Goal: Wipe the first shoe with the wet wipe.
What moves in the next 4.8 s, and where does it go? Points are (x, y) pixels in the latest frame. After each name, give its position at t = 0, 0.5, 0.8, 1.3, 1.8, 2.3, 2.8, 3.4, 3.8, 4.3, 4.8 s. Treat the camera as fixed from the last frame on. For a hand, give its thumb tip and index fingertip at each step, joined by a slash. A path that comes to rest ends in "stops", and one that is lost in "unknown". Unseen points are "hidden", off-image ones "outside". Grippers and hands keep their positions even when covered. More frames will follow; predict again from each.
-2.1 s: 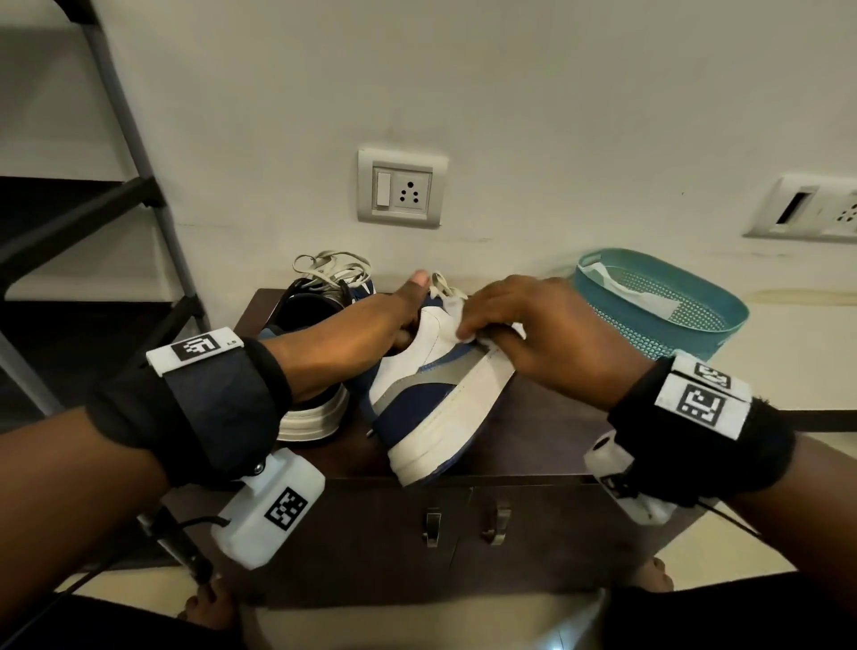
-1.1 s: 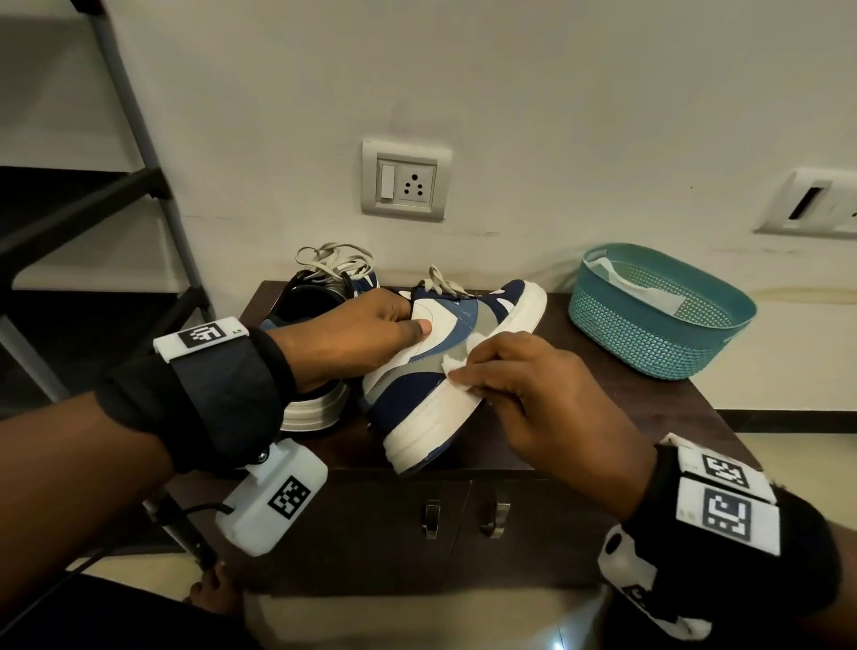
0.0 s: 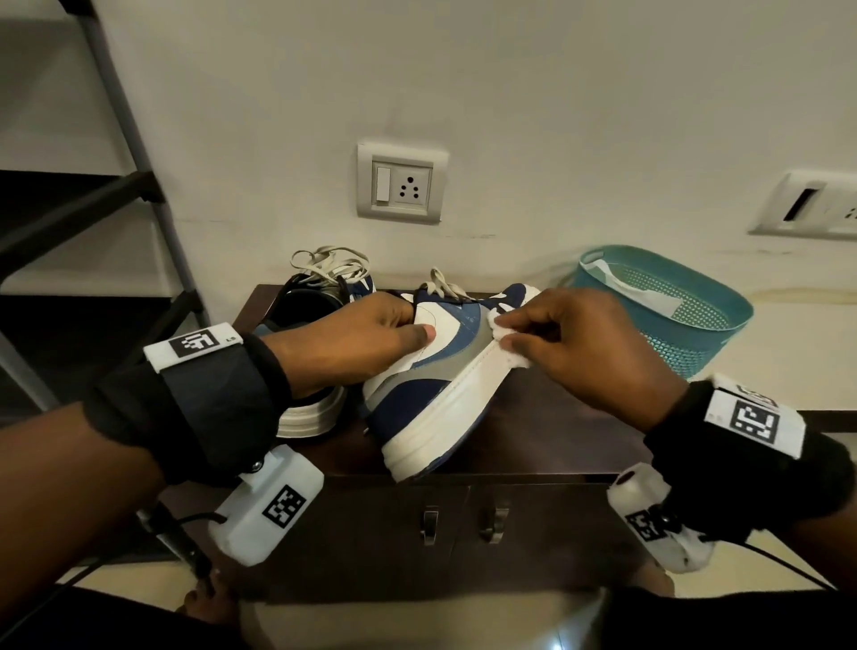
crumpled white wet wipe: (506, 340) (486, 350) (493, 324) (466, 300) (453, 296) (466, 297) (473, 298) (486, 305) (470, 303) (435, 309) (487, 309)
left hand: (431, 327)/(432, 350) (433, 325)/(432, 350) (450, 327)/(429, 351) (463, 333)/(455, 347) (450, 338)/(448, 342) (462, 338)/(462, 333) (459, 339)/(464, 331) (457, 340)/(455, 335) (454, 341)/(451, 338) stops
right hand: (504, 337)/(494, 317) (497, 385)/(473, 348) (504, 322)/(484, 314) (472, 301)/(455, 289) (469, 301)/(449, 295) (481, 292)/(461, 287) (493, 297)/(466, 298) (495, 300)/(482, 294) (481, 298)/(465, 287) (452, 309)/(429, 306) (492, 309)/(473, 300)

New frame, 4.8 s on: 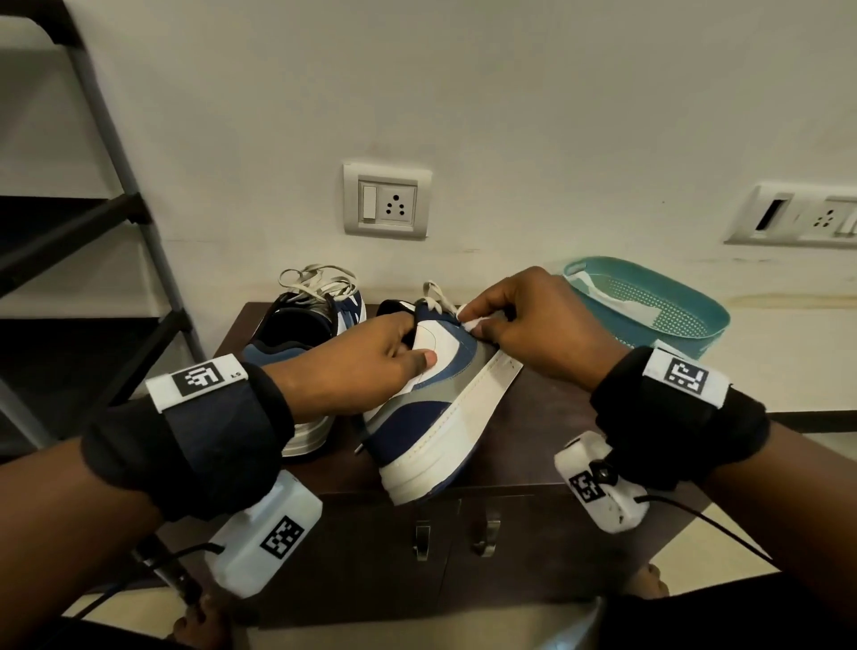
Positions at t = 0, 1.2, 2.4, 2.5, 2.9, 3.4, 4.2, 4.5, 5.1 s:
navy and white sneaker: (443, 382) (419, 400) (452, 384) (450, 383) (445, 380) (449, 380) (532, 392) (519, 386) (506, 377)
crumpled white wet wipe: (473, 323) (394, 357) (499, 309) (483, 315) (503, 321) (551, 318) (645, 328) (600, 371) (567, 401)
left hand: (439, 352)/(433, 354) (407, 309)/(430, 355) (451, 355)/(445, 355) (448, 354)/(439, 354) (444, 352)/(437, 352) (445, 354)/(434, 359) (483, 364)/(493, 361) (457, 359)/(479, 343) (489, 300)/(503, 301)
right hand: (478, 323)/(460, 315) (425, 364)/(396, 360) (519, 301)/(494, 305) (499, 313)/(484, 310) (518, 328)/(504, 322) (555, 317)/(545, 307) (654, 325)/(643, 313) (617, 381)/(599, 354) (571, 412)/(553, 391)

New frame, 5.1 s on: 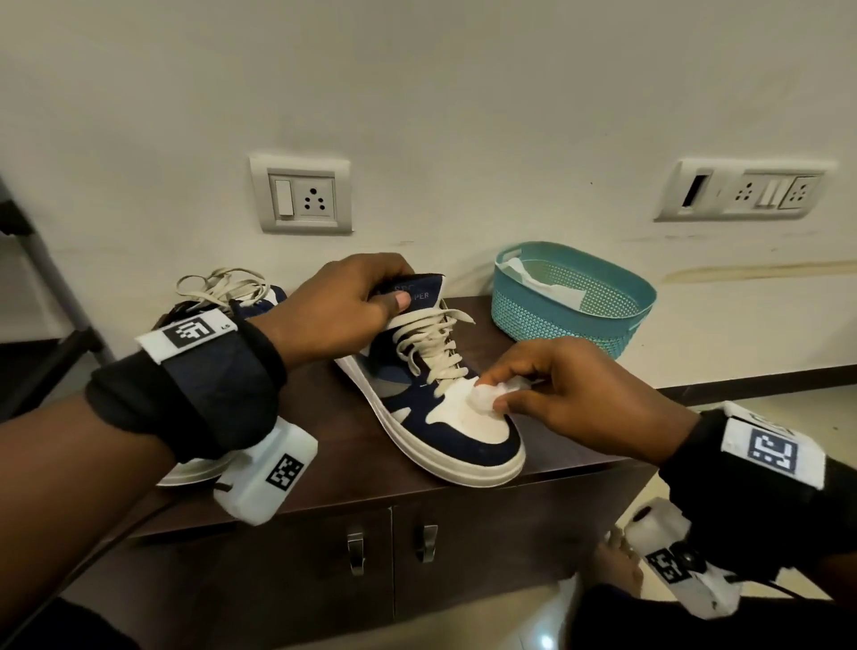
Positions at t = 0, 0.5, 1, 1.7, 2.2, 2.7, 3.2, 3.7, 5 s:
crumpled white wet wipe: (490, 395) (448, 388) (432, 396) (465, 380) (477, 447) (467, 423) (469, 400) (458, 389) (435, 424)
left hand: (405, 295)/(419, 295) (398, 296)/(403, 303) (390, 297)/(398, 300) (390, 298)/(397, 303) (447, 413)/(416, 301) (439, 398)/(413, 303) (439, 397)/(413, 304) (438, 396)/(412, 302) (433, 394)/(408, 302)
right hand: (495, 405)/(476, 385) (454, 387)/(439, 377) (440, 388)/(428, 389) (479, 378)/(468, 374) (486, 443)/(468, 435) (475, 420)/(458, 418) (482, 397)/(468, 395) (470, 382)/(455, 381) (451, 426)/(431, 427)

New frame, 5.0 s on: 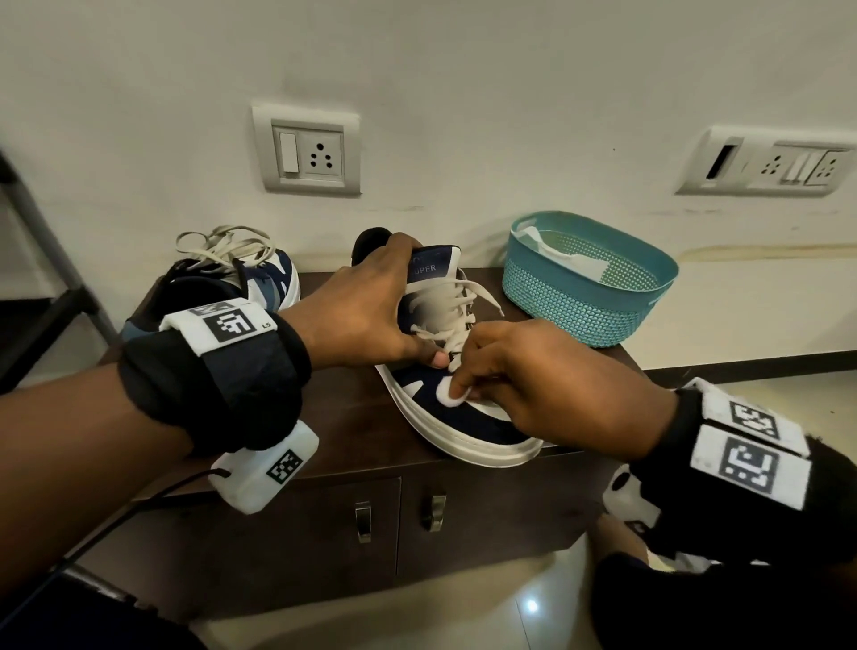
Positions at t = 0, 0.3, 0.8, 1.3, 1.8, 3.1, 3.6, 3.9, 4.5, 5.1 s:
navy and white sneaker: (442, 354) (451, 350) (452, 349) (452, 347) (453, 345) (448, 343) (452, 343) (439, 340) (441, 338) (452, 339)
crumpled white wet wipe: (450, 393) (511, 421) (500, 398) (484, 351) (497, 361) (467, 367) (492, 401) (449, 395) (442, 393) (486, 336)
right hand: (467, 396)/(446, 397) (522, 413)/(503, 418) (504, 394)/(487, 394) (496, 345)/(482, 345) (507, 352)/(492, 356) (484, 361)/(467, 363) (501, 389)/(480, 393) (455, 385)/(439, 389) (464, 387)/(443, 392) (506, 331)/(487, 330)

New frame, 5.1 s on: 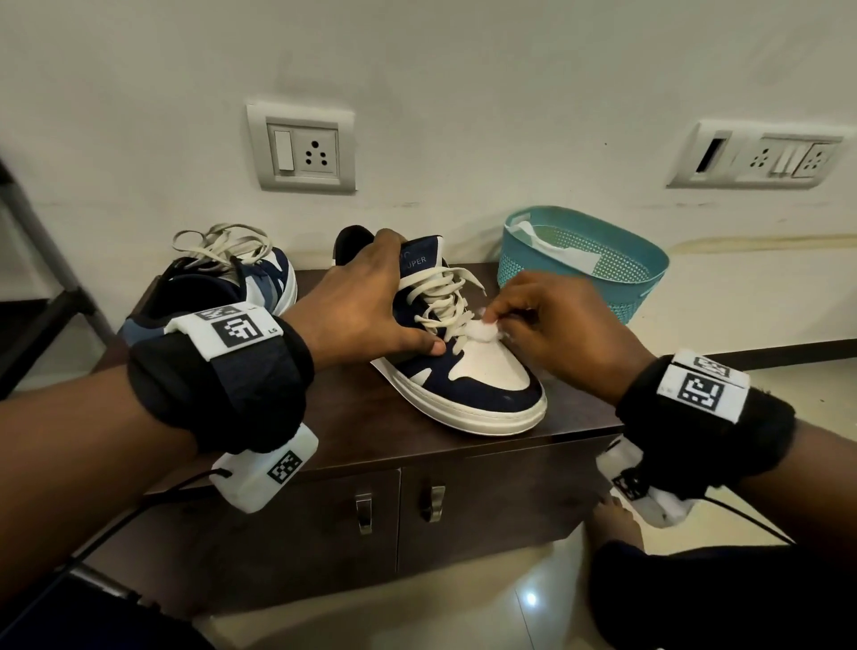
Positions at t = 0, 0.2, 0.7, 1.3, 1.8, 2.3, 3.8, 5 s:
crumpled white wet wipe: (482, 330) (466, 348) (492, 337) (480, 367) (499, 352) (505, 372) (501, 371) (518, 405)
right hand: (501, 324)/(482, 324) (481, 348)/(464, 347) (505, 335)/(491, 331) (492, 370)/(471, 364) (513, 357)/(495, 351) (522, 370)/(499, 374) (516, 366)/(494, 367) (533, 400)/(513, 406)

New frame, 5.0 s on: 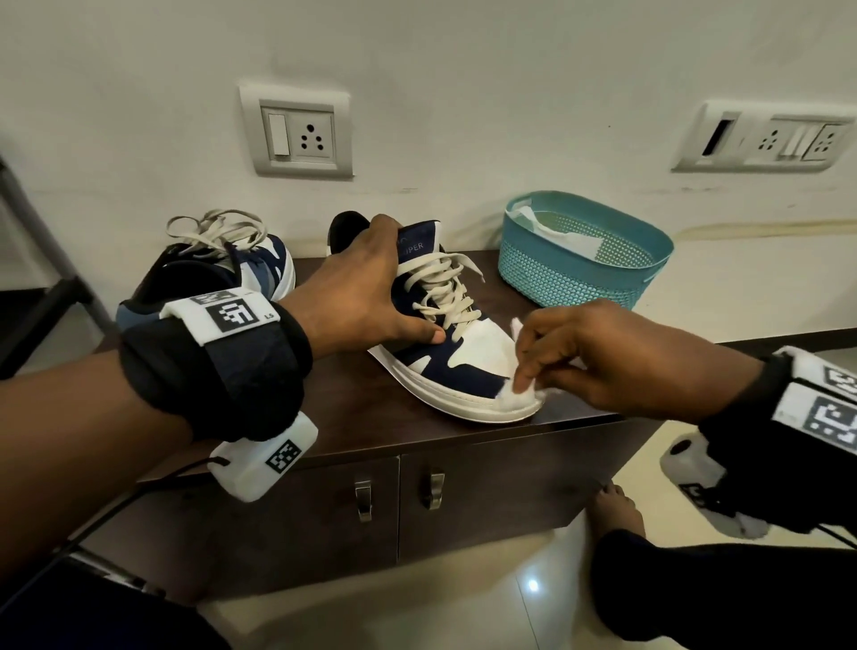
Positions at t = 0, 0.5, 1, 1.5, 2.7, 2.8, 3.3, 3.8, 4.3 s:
crumpled white wet wipe: (518, 391) (509, 352) (514, 315) (502, 322) (539, 361) (531, 352) (524, 345) (500, 322) (540, 366)
right hand: (534, 387)/(513, 393) (522, 346)/(501, 346) (518, 310)/(504, 306) (505, 321)/(490, 319) (543, 359)/(530, 353) (538, 354)/(525, 345) (528, 349)/(515, 340) (499, 320)/(492, 314) (542, 364)/(528, 359)

